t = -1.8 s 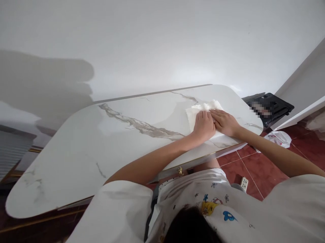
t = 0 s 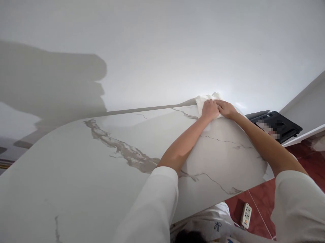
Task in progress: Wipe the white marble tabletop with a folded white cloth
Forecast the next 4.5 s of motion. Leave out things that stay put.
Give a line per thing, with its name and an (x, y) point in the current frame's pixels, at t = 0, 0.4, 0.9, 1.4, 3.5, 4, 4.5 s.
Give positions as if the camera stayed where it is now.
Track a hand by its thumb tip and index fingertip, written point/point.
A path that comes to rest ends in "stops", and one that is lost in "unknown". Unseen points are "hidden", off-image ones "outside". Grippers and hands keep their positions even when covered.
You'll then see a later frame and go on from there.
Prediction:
folded white cloth: (210, 106) (217, 111) (232, 139) (252, 157) (208, 133) (162, 145) (132, 141)
left hand: (216, 106)/(214, 104) (223, 113)/(221, 110) (240, 142)/(234, 131) (262, 165)/(256, 147) (208, 133)/(211, 125) (162, 146)/(172, 132) unknown
right hand: (218, 106)/(211, 102) (225, 113)/(218, 107) (241, 141)/(231, 132) (264, 162)/(252, 150) unknown

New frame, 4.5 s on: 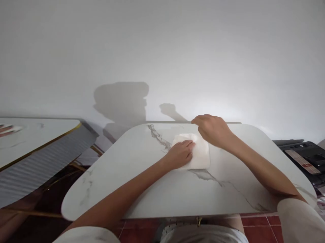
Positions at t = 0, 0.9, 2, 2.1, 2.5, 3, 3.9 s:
folded white cloth: (175, 143) (146, 133) (103, 170) (97, 179) (92, 203) (119, 173) (150, 130)
right hand: (200, 130)/(190, 133) (145, 130)/(148, 128) (92, 174)/(106, 154) (82, 185)/(99, 161) (78, 214)/(96, 180) (113, 176)/(122, 156) (148, 128)/(152, 122)

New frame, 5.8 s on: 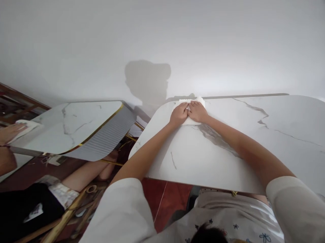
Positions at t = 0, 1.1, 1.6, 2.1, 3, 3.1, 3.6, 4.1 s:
folded white cloth: (190, 110) (187, 121) (195, 155) (201, 127) (202, 101) (203, 101) (202, 122) (207, 157)
left hand: (186, 109)/(190, 104) (184, 121)/(188, 114) (191, 155)/(198, 140) (198, 125)/(203, 118) (201, 99)/(205, 98) (201, 99)/(206, 98) (200, 121)/(205, 114) (204, 159)/(207, 144)
right hand: (188, 110)/(189, 104) (186, 123)/(188, 113) (194, 161)/(194, 142) (202, 128)/(202, 118) (203, 99)/(203, 96) (203, 100)/(203, 96) (203, 123)/(203, 113) (208, 163)/(206, 145)

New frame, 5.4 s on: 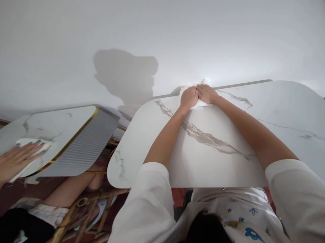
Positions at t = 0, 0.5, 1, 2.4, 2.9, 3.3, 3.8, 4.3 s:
folded white cloth: (197, 95) (199, 111) (205, 151) (211, 95) (213, 103) (219, 129) (228, 159) (247, 148)
left hand: (195, 92)/(199, 91) (198, 112)/(200, 103) (206, 154)/(207, 137) (210, 90)/(214, 91) (212, 99)/(214, 95) (218, 129)/(217, 118) (229, 157)/(226, 140) (250, 148)/(248, 133)
right hand: (197, 93)/(195, 87) (201, 113)/(199, 102) (209, 156)/(205, 137) (215, 92)/(213, 87) (216, 101)/(215, 93) (223, 131)/(220, 118) (238, 160)/(229, 142) (254, 151)/(247, 133)

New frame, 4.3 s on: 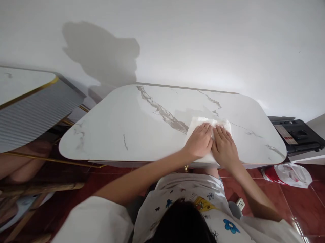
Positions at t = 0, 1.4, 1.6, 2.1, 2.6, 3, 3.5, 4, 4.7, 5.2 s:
folded white cloth: (209, 138) (203, 114) (200, 128) (211, 146) (215, 127) (207, 103) (206, 95) (208, 108) (216, 144) (227, 126)
left hand: (211, 138)/(213, 127) (203, 115)/(204, 107) (201, 131)/(201, 119) (214, 149)/(215, 134) (217, 126)/(217, 115) (208, 100)/(209, 96) (207, 93)/(208, 92) (209, 107)/(209, 101) (221, 149)/(222, 131) (230, 124)/(229, 116)
right hand: (213, 140)/(211, 126) (206, 116)/(204, 107) (203, 131)/(201, 120) (217, 148)/(213, 133) (219, 127)/(217, 117) (210, 102)/(208, 96) (209, 94)/(208, 90) (211, 109)/(209, 102) (224, 147)/(219, 131) (231, 126)/(228, 116)

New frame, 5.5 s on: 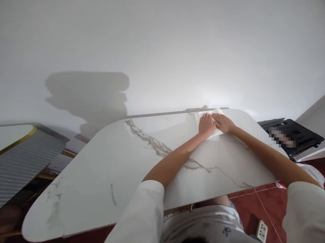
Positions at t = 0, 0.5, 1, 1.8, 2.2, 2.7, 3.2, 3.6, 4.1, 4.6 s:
folded white cloth: (211, 122) (206, 113) (215, 130) (248, 152) (230, 127) (222, 112) (224, 119) (235, 147) (256, 154) (232, 121)
left hand: (212, 121)/(210, 115) (209, 111)/(208, 108) (217, 129)/(215, 121) (254, 153)/(249, 139) (234, 127)/(231, 119) (225, 112)/(223, 107) (227, 120)/(225, 113) (242, 149)/(237, 135) (264, 156)/(255, 141) (239, 123)/(235, 114)
right hand: (213, 122)/(210, 115) (210, 112)/(208, 107) (219, 130)/(215, 122) (254, 153)/(246, 138) (235, 127)/(229, 119) (225, 112)/(221, 107) (228, 119)/(224, 113) (242, 148)/(235, 135) (263, 154)/(252, 142) (238, 121)/(232, 115)

